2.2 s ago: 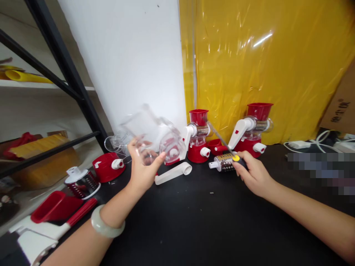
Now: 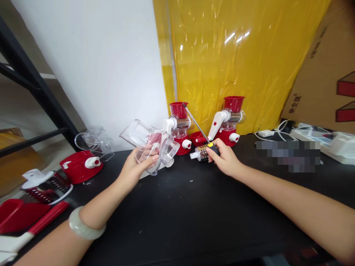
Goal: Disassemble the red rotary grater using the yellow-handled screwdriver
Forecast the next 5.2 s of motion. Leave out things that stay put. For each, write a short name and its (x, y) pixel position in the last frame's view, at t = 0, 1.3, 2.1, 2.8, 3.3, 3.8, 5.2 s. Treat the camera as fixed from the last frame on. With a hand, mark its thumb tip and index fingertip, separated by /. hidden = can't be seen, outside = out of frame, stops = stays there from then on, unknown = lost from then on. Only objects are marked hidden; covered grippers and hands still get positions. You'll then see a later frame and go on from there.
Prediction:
clear plastic grater housing: (153, 146) (137, 140) (135, 138) (135, 137) (135, 137) (139, 140) (144, 164)
yellow and black screwdriver: (210, 144) (204, 154) (206, 151) (207, 149) (206, 148) (208, 144) (215, 163)
left hand: (159, 156)/(152, 148) (145, 149)/(139, 143) (144, 149)/(136, 142) (146, 150)/(136, 141) (146, 150)/(137, 142) (147, 150)/(140, 145) (155, 175)/(146, 164)
right hand: (206, 149)/(211, 151) (204, 157)/(203, 155) (207, 154)/(206, 150) (206, 151)/(208, 144) (210, 152)/(210, 150) (211, 147)/(211, 141) unknown

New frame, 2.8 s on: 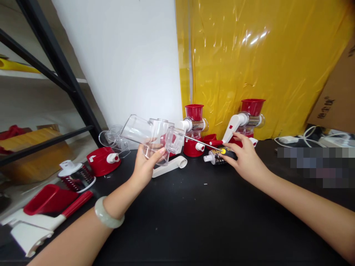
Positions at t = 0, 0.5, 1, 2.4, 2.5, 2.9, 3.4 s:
clear plastic grater housing: (155, 136) (154, 136) (158, 139) (161, 162) (160, 163) (159, 162) (157, 162)
yellow and black screwdriver: (223, 151) (222, 150) (224, 147) (231, 167) stops
left hand: (165, 149)/(155, 140) (165, 148)/(155, 140) (166, 149)/(157, 144) (172, 174)/(162, 162) (172, 175)/(162, 162) (170, 175)/(161, 162) (168, 172)/(160, 161)
right hand: (222, 154)/(224, 146) (226, 155)/(226, 153) (228, 150)/(228, 143) unknown

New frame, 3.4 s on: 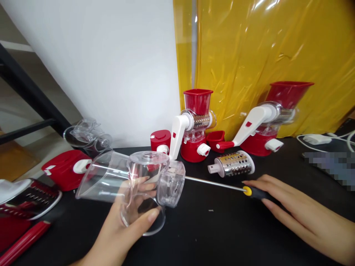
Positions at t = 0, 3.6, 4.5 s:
yellow and black screwdriver: (247, 191) (254, 196) (256, 191)
right hand: (266, 204)/(248, 185) (268, 201)/(255, 178) (266, 200)/(261, 188)

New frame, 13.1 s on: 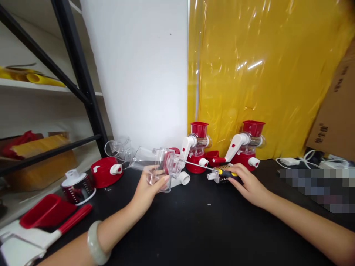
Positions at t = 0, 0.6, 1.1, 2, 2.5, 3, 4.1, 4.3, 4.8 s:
clear plastic grater housing: (157, 165) (161, 167) (162, 167) (151, 164) (166, 162) (166, 163) (161, 160) (159, 157) (159, 162)
yellow and black screwdriver: (220, 171) (226, 175) (227, 177) (232, 176) (237, 168) (236, 172) (232, 178) (231, 181) (230, 181)
left hand: (169, 175)/(158, 167) (173, 179)/(163, 169) (173, 179)/(164, 170) (165, 176)/(152, 162) (170, 179)/(161, 165) (168, 176)/(160, 165) (162, 167)/(158, 166) (161, 168)/(158, 163) (165, 172)/(157, 166)
right hand: (230, 177)/(224, 171) (234, 180)/(228, 175) (233, 181)/(228, 170) (235, 182)/(234, 178) (236, 175)/(241, 178) (234, 179)/(239, 181) (233, 184)/(240, 188) (233, 187)/(236, 189) (232, 187)/(235, 189)

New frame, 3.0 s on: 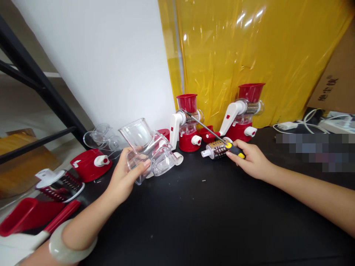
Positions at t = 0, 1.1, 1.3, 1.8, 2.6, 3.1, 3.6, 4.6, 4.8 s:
clear plastic grater housing: (148, 148) (141, 146) (135, 142) (137, 148) (141, 150) (142, 151) (138, 150) (133, 148) (132, 147)
yellow and black screwdriver: (228, 146) (225, 153) (223, 155) (223, 156) (222, 157) (221, 159) (219, 156) (214, 154) (211, 151)
left hand: (150, 161)/(142, 151) (140, 153)/(140, 152) (137, 154)/(138, 149) (143, 158)/(138, 152) (146, 162)/(142, 156) (146, 162)/(142, 156) (144, 160)/(140, 155) (141, 159)/(137, 154) (139, 157)/(134, 153)
right hand: (227, 153)/(232, 155) (225, 158)/(232, 161) (225, 161)/(229, 162) (225, 162)/(228, 163) (224, 163)/(226, 163) (223, 164)/(225, 164) (225, 163)/(219, 157) (226, 159)/(218, 155) (224, 159)/(217, 151)

